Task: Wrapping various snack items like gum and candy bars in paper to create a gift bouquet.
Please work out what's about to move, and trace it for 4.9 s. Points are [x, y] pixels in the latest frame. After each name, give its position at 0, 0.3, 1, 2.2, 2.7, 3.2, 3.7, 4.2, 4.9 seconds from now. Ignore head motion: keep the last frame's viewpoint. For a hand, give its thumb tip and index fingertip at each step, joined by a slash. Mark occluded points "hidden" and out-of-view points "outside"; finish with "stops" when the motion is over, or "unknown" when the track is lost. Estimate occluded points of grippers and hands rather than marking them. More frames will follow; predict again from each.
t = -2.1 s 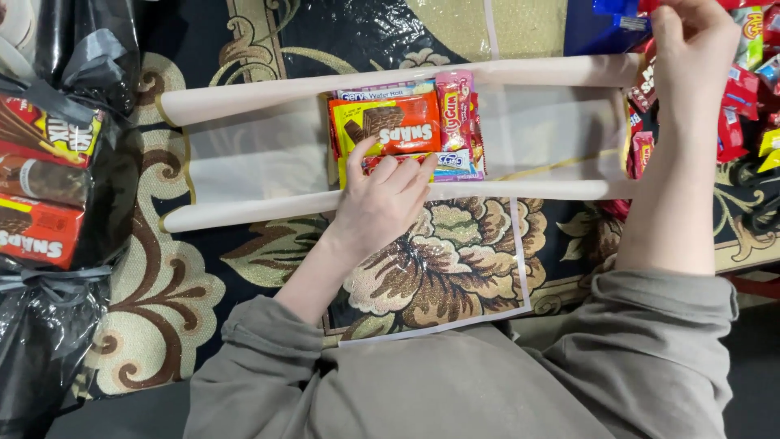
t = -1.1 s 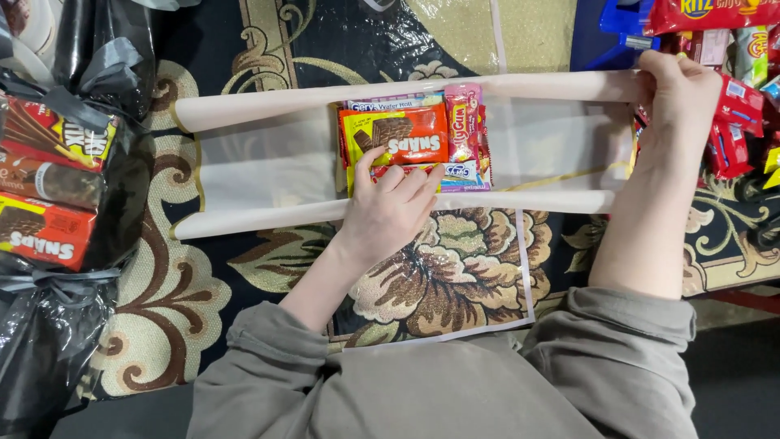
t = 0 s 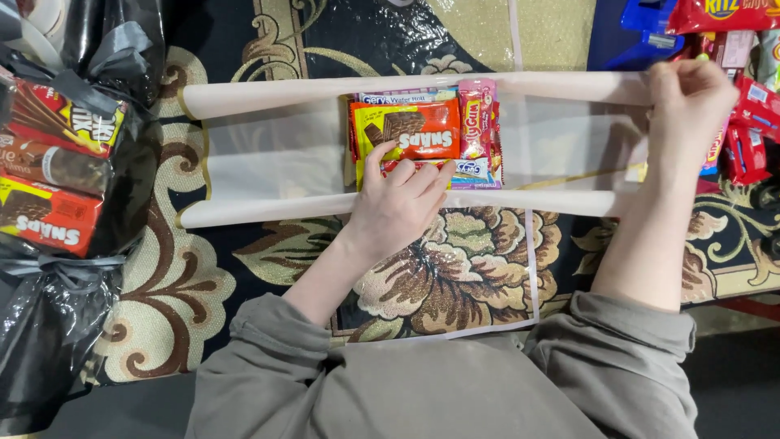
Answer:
snack bundle in white wrapping paper: [424, 140] [424, 140] [424, 140] [421, 142] [422, 141] [423, 142] [421, 144] [425, 173] [416, 161]
left hand: [448, 187]/[453, 167] [447, 187]/[454, 168] [443, 190]/[452, 166] [442, 188]/[453, 165] [443, 189]/[454, 165] [444, 188]/[454, 165] [442, 214]/[451, 201] [432, 266]/[411, 205] [391, 259]/[401, 236]
right hand: [656, 72]/[656, 78] [526, 173]/[523, 179] [471, 194]/[469, 191] [477, 194]/[473, 188] [471, 193]/[472, 180] [477, 193]/[475, 179] [458, 84]/[447, 54] [435, 138]/[419, 115] [470, 64]/[460, 41]

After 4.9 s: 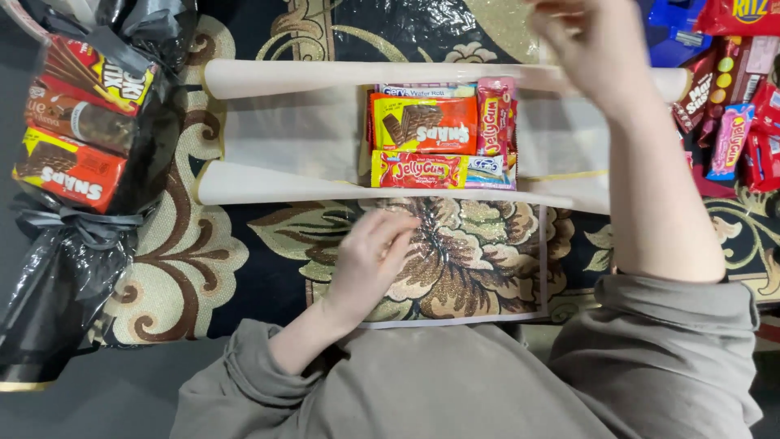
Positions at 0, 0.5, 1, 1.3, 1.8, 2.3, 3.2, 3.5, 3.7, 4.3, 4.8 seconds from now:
left hand: [410, 232]/[421, 210] [386, 184]/[385, 184] [384, 186]/[384, 184] [383, 187]/[383, 181] [380, 186]/[382, 181] [373, 183]/[374, 183] [375, 181]/[389, 175] [369, 181]/[383, 178] [380, 185]/[382, 180] [433, 222]/[419, 240] [435, 233]/[451, 228]
right hand: [501, 39]/[493, 14] [710, 25]/[702, 25] [712, 46]/[709, 54] [688, 59]/[683, 59] [653, 73]/[650, 74] [426, 207]/[422, 193] [417, 208]/[401, 191] [422, 222]/[389, 200] [453, 203]/[434, 175] [434, 230]/[425, 216] [731, 145]/[761, 135]

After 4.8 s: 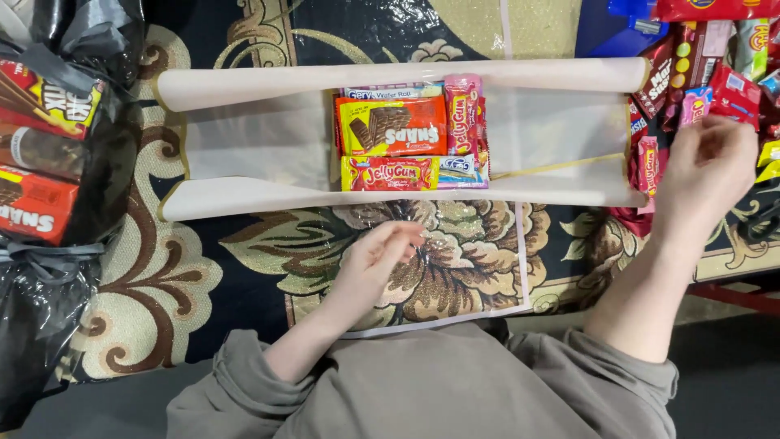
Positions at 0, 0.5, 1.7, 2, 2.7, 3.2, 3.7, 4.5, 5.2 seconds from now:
snack bundle in white wrapping paper: [412, 135] [412, 135] [380, 85] [404, 136] [400, 168] [411, 160] [405, 165] [417, 159] [417, 161]
left hand: [406, 239]/[423, 233] [389, 230]/[386, 203] [310, 74]/[295, 2] [394, 82]/[401, 74] [383, 132]/[403, 104] [399, 117]/[424, 96] [400, 119]/[420, 96] [369, 133]/[361, 115] [370, 196]/[365, 165]
right hand: [683, 134]/[708, 123] [614, 54]/[613, 40] [451, 109]/[443, 53] [429, 245]/[446, 182] [425, 230]/[408, 208] [420, 213]/[412, 207] [442, 156]/[438, 143] [430, 136]/[420, 112] [404, 141]/[382, 128]

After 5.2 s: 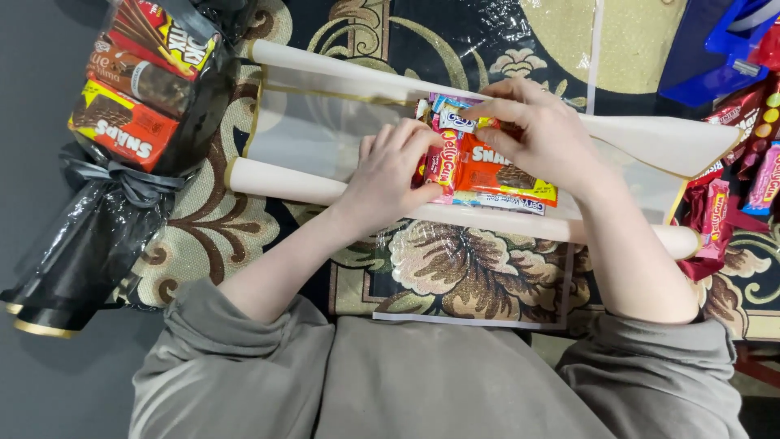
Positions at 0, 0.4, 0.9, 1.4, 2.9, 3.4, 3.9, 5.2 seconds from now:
clear cellophane sheet with pale border: [475, 268] [475, 268] [475, 268] [475, 268] [475, 268] [475, 268] [475, 268] [484, 160]
left hand: [437, 179]/[438, 149] [439, 140]/[436, 125] [437, 137]/[439, 125] [431, 114]/[433, 112] [431, 230]/[427, 219] [425, 211]/[424, 217] [431, 215]/[437, 213] [481, 212]/[513, 196]
right hand: [482, 132]/[463, 116] [470, 130]/[470, 117] [472, 138]/[470, 123] [466, 142]/[469, 114] [481, 235]/[484, 210] [488, 218]/[488, 211] [510, 223]/[513, 217] [569, 75]/[582, 78]

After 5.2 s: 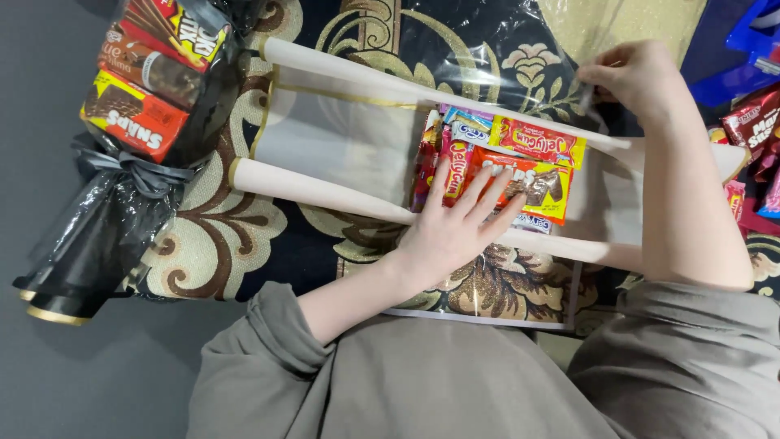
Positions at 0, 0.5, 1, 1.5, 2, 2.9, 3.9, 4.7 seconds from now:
clear cellophane sheet with pale border: [494, 159] [564, 112] [569, 147] [575, 197] [547, 181] [510, 144] [527, 116] [548, 86]
left hand: [489, 211]/[522, 196] [491, 221]/[513, 206] [470, 246]/[478, 160] [332, 204]/[334, 191] [202, 311]/[196, 309] [461, 243]/[465, 236] [453, 159]/[455, 149] [456, 158]/[467, 135]
right hand: [582, 75]/[596, 77] outside unknown

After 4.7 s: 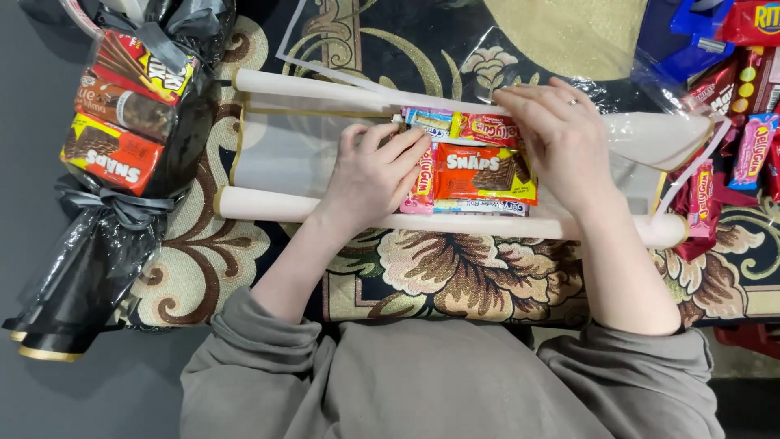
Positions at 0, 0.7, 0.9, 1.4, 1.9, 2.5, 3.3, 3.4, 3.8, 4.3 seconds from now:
snack bundle in white wrapping paper: [467, 160] [453, 166] [456, 172] [467, 166] [466, 170] [464, 167] stops
clear cellophane sheet with pale border: [500, 85] [486, 74] [487, 61] stops
blue and pink JellyGum packet: [753, 151] [753, 151] [753, 151] [753, 151] [753, 151] outside [714, 144] [751, 154] [759, 186] [746, 193]
left hand: [420, 163]/[427, 140] [421, 169]/[418, 121] [418, 169]/[418, 112] [408, 161]/[413, 139] [402, 170]/[411, 153] [414, 197]/[411, 155] stops
right hand: [509, 119]/[492, 106] [454, 133]/[463, 131] [478, 140]/[479, 103] [695, 214]/[711, 217] [766, 176]/[769, 170] outside [684, 154]/[722, 142] [717, 156]/[747, 149] outside outside

